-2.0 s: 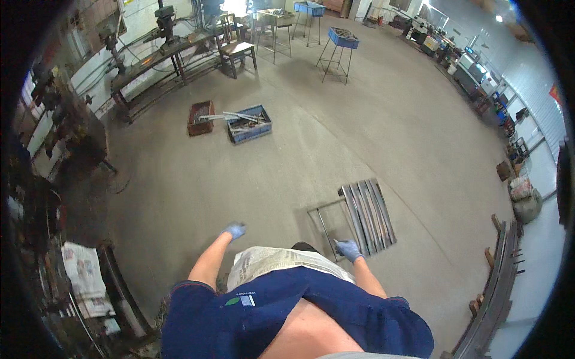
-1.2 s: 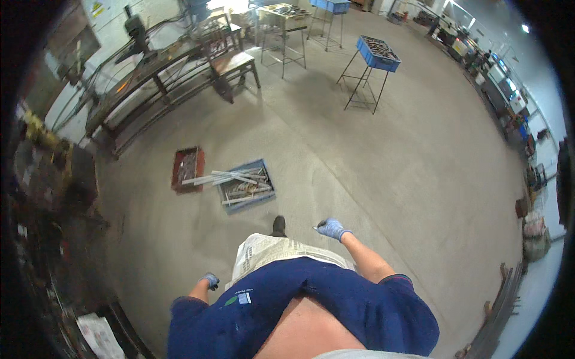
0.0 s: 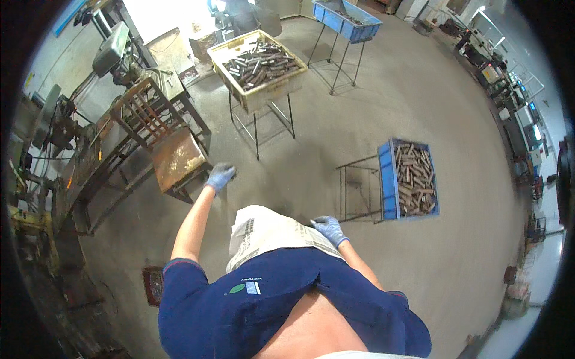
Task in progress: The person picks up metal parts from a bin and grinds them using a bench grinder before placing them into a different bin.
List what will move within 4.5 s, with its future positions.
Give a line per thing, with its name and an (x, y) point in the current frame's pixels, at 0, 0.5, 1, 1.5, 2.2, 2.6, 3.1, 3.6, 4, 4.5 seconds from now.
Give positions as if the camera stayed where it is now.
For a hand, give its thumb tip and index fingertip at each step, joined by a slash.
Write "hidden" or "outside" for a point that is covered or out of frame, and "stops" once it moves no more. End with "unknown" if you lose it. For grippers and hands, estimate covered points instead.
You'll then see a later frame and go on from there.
short perforated metal tube: hidden hidden hidden (251, 16) outside outside stops
left hand: (230, 170)/(230, 172) (249, 45)/(248, 46) (256, 41)/(251, 45) (253, 13)/(253, 15) outside outside stops
right hand: (308, 221)/(311, 222) (330, 117)/(331, 119) (342, 73)/(342, 74) (318, 28)/(316, 29) outside outside outside outside stops

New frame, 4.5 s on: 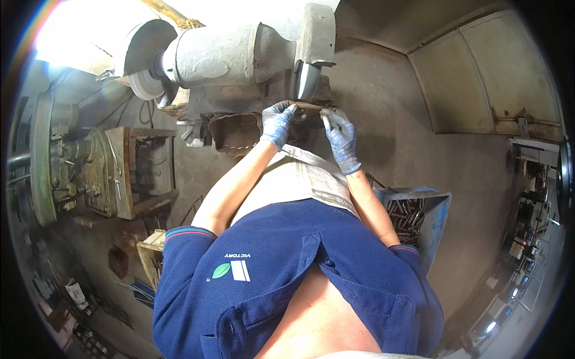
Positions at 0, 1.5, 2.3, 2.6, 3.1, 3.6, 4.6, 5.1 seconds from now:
short perforated metal tube: (308, 106) (297, 101) (304, 116) (306, 116) (306, 110) (308, 103) (300, 108) (303, 105)
left hand: (296, 105)/(299, 104) (280, 99)/(283, 99) (282, 118)/(284, 114) (285, 117)/(288, 114) (288, 109)/(291, 110) (293, 99)/(296, 99) (282, 104)/(283, 107) (287, 104)/(288, 104)
right hand: (322, 119)/(323, 112) (311, 111)/(306, 108) (316, 143)/(318, 125) (319, 144)/(321, 126) (319, 130)/(321, 118) (330, 112)/(323, 110) (314, 134)/(313, 118) (317, 125)/(317, 114)

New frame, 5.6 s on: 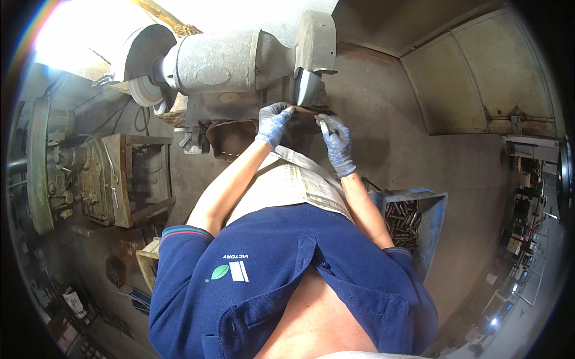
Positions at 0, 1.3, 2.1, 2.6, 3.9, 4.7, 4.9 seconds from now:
short perforated metal tube: (305, 110) (288, 109) (307, 129) (308, 113) (405, 211) hidden hidden
left hand: (292, 107)/(295, 108) (272, 111)/(273, 111) (288, 126)/(289, 125) (294, 109)/(296, 109) (270, 189)/(266, 192) (184, 208)/(187, 206) (157, 225)/(160, 222)
right hand: (319, 123)/(319, 118) (304, 125)/(302, 117) (316, 151)/(317, 138) (323, 126)/(321, 120) (395, 225)/(405, 221) (233, 207)/(242, 202) (222, 211)/(230, 204)

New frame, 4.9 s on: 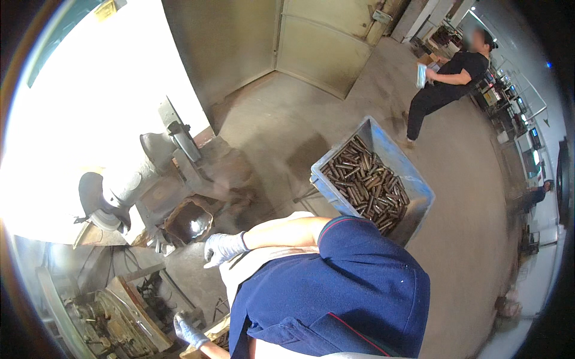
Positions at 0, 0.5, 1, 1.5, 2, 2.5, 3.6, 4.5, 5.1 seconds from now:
short perforated metal tube: hidden hidden hidden hidden (201, 335) (206, 230) (205, 167) (193, 183) (194, 171)
left hand: (178, 314)/(179, 312) (183, 346)/(183, 339) (241, 358)/(240, 358) (226, 334)/(226, 335) (200, 342)/(202, 340) (198, 240)/(204, 238) (195, 177)/(198, 176) (185, 194)/(187, 193) (185, 183)/(187, 181)
right hand: (210, 268)/(214, 260) (204, 265)/(207, 261) (218, 264)/(219, 264) (222, 329)/(205, 333) (214, 275)/(205, 277) (226, 230)/(213, 223) (222, 170)/(214, 165) (203, 181)/(202, 179) (207, 170)/(201, 168)

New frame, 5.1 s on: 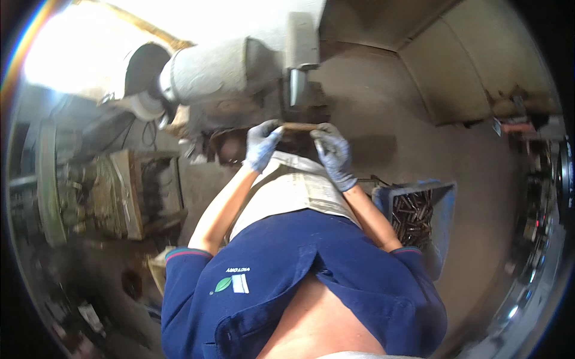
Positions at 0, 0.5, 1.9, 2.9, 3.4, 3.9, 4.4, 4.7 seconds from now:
short perforated metal tube: (299, 127) (300, 109) (295, 106) (291, 114) (296, 106) (291, 105) (282, 109) (288, 115)
left hand: (281, 128)/(283, 126) (284, 111)/(287, 111) (281, 104)/(284, 104) (270, 119)/(273, 114) (281, 108)/(284, 109) (278, 105)/(281, 106) (265, 110)/(268, 108) (270, 109)/(272, 113)
right hand: (315, 139)/(311, 134) (316, 123)/(312, 115) (309, 111)/(307, 113) (306, 143)/(308, 122) (310, 122)/(308, 113) (306, 114)/(304, 111) (296, 127)/(296, 114) (301, 144)/(304, 121)

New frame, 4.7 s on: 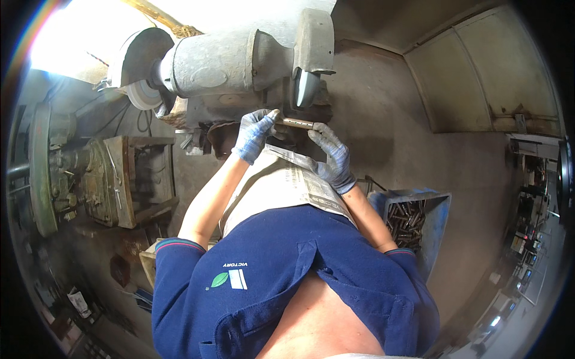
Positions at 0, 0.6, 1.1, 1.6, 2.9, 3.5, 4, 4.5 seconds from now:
short perforated metal tube: (296, 123) (300, 117) (308, 112) (292, 109) (304, 132) (358, 171) hidden hidden
left hand: (277, 114)/(279, 118) (283, 116)/(285, 115) (293, 111)/(295, 110) (280, 109)/(281, 109) (285, 132)/(286, 125) (275, 156)/(276, 150) (264, 201)/(265, 201) (176, 259)/(178, 255)
right hand: (306, 155)/(312, 132) (314, 141)/(315, 126) (322, 127)/(322, 120) (307, 124)/(307, 117) (307, 165)/(317, 142) (352, 202)/(369, 185) (388, 203)/(389, 196) (299, 188)/(295, 183)

